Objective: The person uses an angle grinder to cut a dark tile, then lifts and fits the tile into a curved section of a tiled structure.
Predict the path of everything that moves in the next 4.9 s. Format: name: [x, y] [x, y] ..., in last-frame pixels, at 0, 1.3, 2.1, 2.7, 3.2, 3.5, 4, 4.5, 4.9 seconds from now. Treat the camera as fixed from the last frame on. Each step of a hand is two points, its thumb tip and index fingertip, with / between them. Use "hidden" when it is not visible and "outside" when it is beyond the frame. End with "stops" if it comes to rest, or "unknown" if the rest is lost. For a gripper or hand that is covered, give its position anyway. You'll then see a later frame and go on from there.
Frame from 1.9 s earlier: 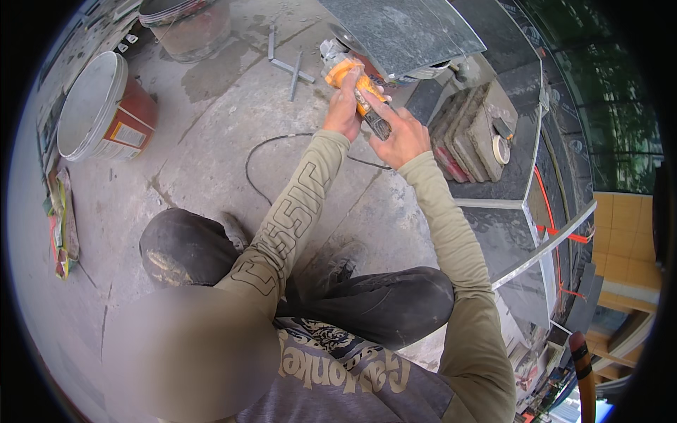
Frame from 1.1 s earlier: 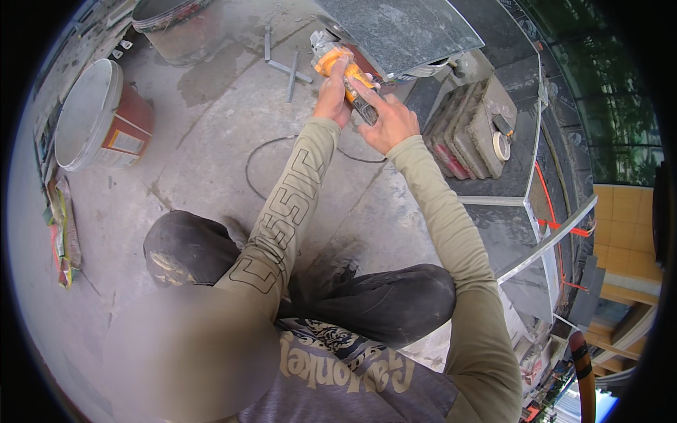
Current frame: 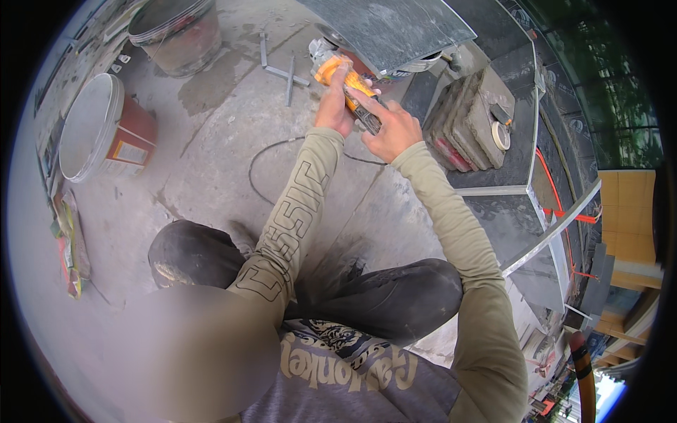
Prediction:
orange and black angle grinder: [345, 84] [346, 84] [335, 70] [350, 90] [355, 94] [356, 96] [359, 98] [349, 87] [345, 83]
left hand: [341, 65]/[354, 68] [342, 65]/[356, 69] [330, 52]/[344, 56] [346, 71]/[360, 73] [351, 75]/[365, 78] [352, 77]/[366, 80] [356, 80]/[371, 84] [345, 70]/[361, 74] [340, 65]/[356, 68]
right hand: [370, 133]/[353, 92] [372, 134]/[356, 92] [359, 116]/[343, 75] [375, 140]/[360, 98] [381, 146]/[365, 102] [383, 148]/[368, 106] [385, 151]/[370, 109] [376, 139]/[359, 97] [372, 134]/[356, 91]

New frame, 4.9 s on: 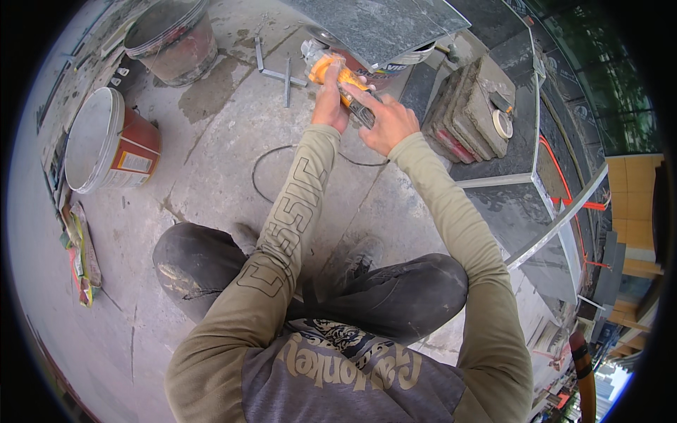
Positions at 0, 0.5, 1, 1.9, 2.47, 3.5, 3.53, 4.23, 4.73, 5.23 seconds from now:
orange and black angle grinder: [337, 80] [334, 76] [331, 72] [346, 89] [337, 77] [349, 93] [347, 92] [338, 77] [350, 93] [358, 102]
left hand: [332, 62]/[349, 65] [329, 58]/[347, 63] [326, 55]/[342, 59] [343, 72]/[358, 74] [332, 59]/[347, 63] [345, 76]/[360, 79] [344, 75]/[359, 78] [334, 59]/[349, 64] [347, 76]/[361, 77] [356, 82]/[371, 87]
right hand: [369, 129]/[348, 87] [364, 124]/[345, 81] [360, 119]/[339, 78] [378, 141]/[358, 97] [366, 125]/[345, 84] [381, 146]/[362, 102] [381, 144]/[362, 101] [367, 124]/[348, 79] [382, 146]/[366, 100] [390, 153]/[374, 107]

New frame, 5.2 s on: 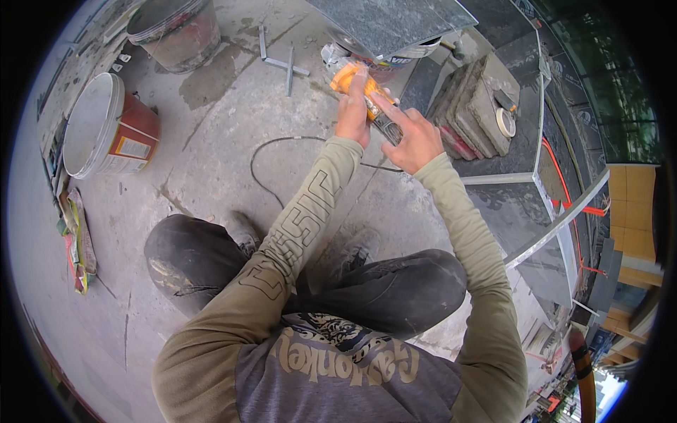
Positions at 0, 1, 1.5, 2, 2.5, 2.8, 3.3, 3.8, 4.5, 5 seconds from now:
orange and black angle grinder: [361, 92] [345, 72] [347, 72] [362, 90] [365, 97] [361, 89] [350, 78] [348, 71] [367, 96] [369, 99]
left hand: [359, 72]/[374, 78] [343, 53]/[358, 58] [344, 54]/[358, 59] [359, 72]/[374, 78] unknown
right hand: [391, 145]/[377, 97] [375, 122]/[360, 76] [375, 122]/[359, 78] [389, 145]/[375, 100] [394, 152]/[379, 108] [390, 144]/[375, 99] [380, 130]/[363, 85] [374, 121]/[356, 79] [392, 151]/[377, 109] [397, 154]/[381, 113]

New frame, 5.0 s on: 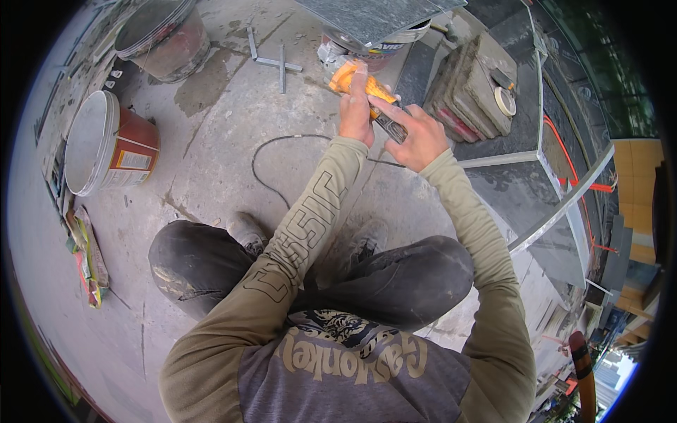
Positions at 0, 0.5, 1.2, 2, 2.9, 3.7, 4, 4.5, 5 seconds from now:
orange and black angle grinder: [361, 88] [349, 76] [338, 64] [364, 92] [358, 88] [350, 79] [346, 74] stops
left hand: [360, 70]/[376, 76] [344, 57]/[359, 60] [334, 45]/[350, 49] [363, 75]/[377, 81] [357, 70]/[372, 73] [349, 61]/[365, 63] [344, 55]/[361, 60] [342, 51]/[353, 53] [343, 54]/[357, 58]
right hand: [394, 141]/[374, 100] [384, 127]/[362, 85] [368, 111]/[348, 69] [396, 145]/[378, 104] [393, 140]/[374, 99] [384, 131]/[362, 85] [381, 126]/[357, 79] stops

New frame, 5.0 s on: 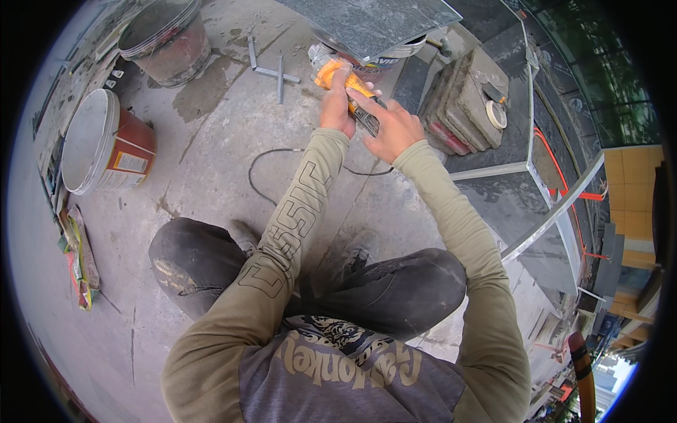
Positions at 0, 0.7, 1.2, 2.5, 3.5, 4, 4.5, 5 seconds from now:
orange and black angle grinder: [344, 86] [345, 86] [350, 93] [357, 99] [350, 90] [361, 104] stops
left hand: [343, 67]/[356, 72] [345, 66]/[356, 71] [350, 73]/[363, 77] [356, 81]/[370, 84] [349, 71]/[363, 75] [362, 85]/[372, 88] stops
right hand: [374, 136]/[353, 92] [376, 136]/[354, 93] [380, 145]/[361, 100] [388, 153]/[369, 109] [380, 142]/[361, 98] [391, 158]/[374, 113] stops

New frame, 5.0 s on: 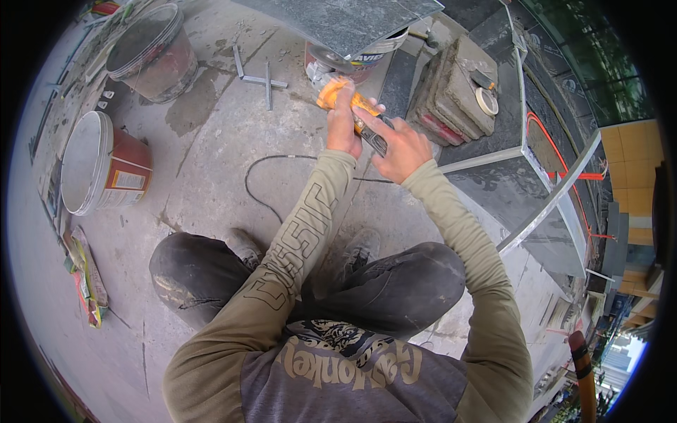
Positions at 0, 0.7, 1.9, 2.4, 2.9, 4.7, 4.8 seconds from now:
orange and black angle grinder: [348, 105] [342, 98] [338, 94] [351, 106] [342, 98] [351, 105] [351, 104]
left hand: [349, 86]/[357, 89] [341, 78]/[354, 82] [339, 74]/[350, 77] [355, 88]/[360, 90] [346, 78]/[351, 80] [356, 88]/[362, 91] [356, 87]/[362, 91]
right hand: [383, 157]/[361, 113] [375, 151]/[352, 105] [370, 143]/[350, 100] [384, 157]/[363, 115] [376, 147]/[356, 106] [384, 156]/[365, 114] [384, 155]/[366, 114]

